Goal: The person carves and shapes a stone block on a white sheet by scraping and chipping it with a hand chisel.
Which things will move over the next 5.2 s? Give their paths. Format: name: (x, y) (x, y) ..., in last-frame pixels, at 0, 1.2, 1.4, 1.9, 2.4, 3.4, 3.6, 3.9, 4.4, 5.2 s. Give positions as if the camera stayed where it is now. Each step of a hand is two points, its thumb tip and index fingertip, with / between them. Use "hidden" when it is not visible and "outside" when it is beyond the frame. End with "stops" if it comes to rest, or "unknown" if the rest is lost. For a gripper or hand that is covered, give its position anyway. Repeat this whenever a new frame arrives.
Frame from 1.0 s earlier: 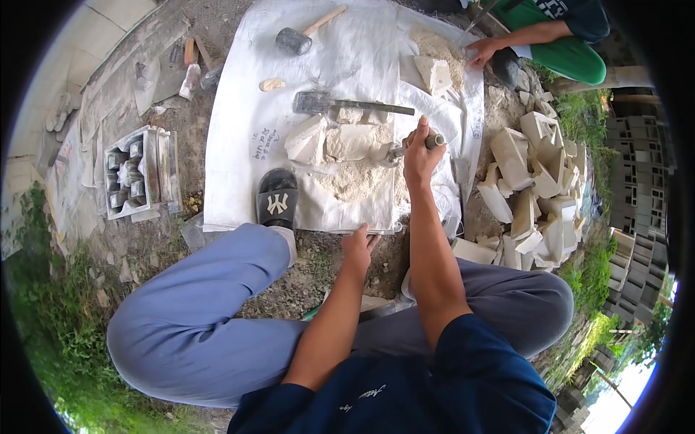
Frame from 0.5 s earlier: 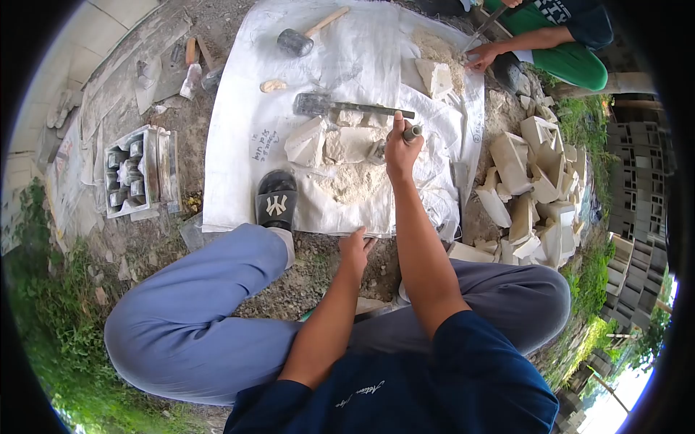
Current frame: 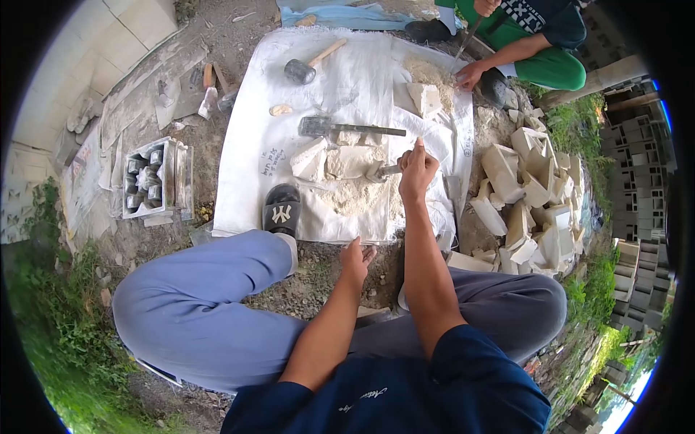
metal hand chisel with wide flat blade: (391, 169) (405, 177) (409, 173) (392, 175) (389, 187) (383, 190) (390, 188) (382, 188) (380, 188) (367, 192)
right hand: (421, 137)/(416, 165) (449, 139)/(436, 169) (457, 134)/(444, 164) (414, 129)/(407, 165) (422, 143)/(413, 176) (401, 160)/(394, 188) (428, 156)/(417, 186) (406, 157)/(402, 187) (388, 159)/(390, 183) (380, 153)/(386, 188)

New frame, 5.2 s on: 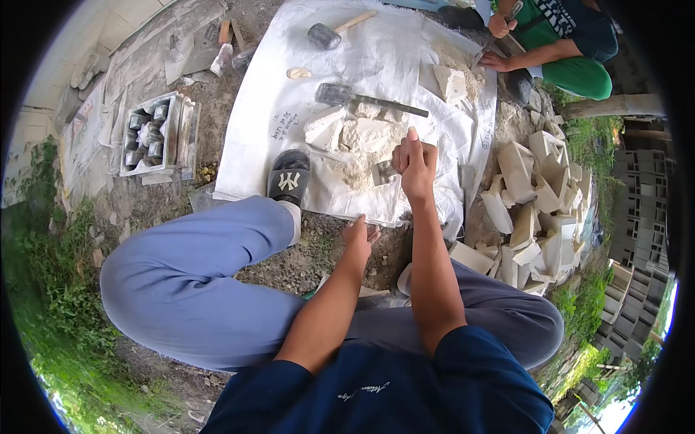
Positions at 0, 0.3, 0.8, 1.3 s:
metal hand chisel with wide flat blade: (389, 170) (384, 171) (376, 167) (369, 164)
right hand: (409, 131)/(409, 168) (400, 137)/(403, 172) (381, 131)/(388, 159) (373, 134)/(380, 159)

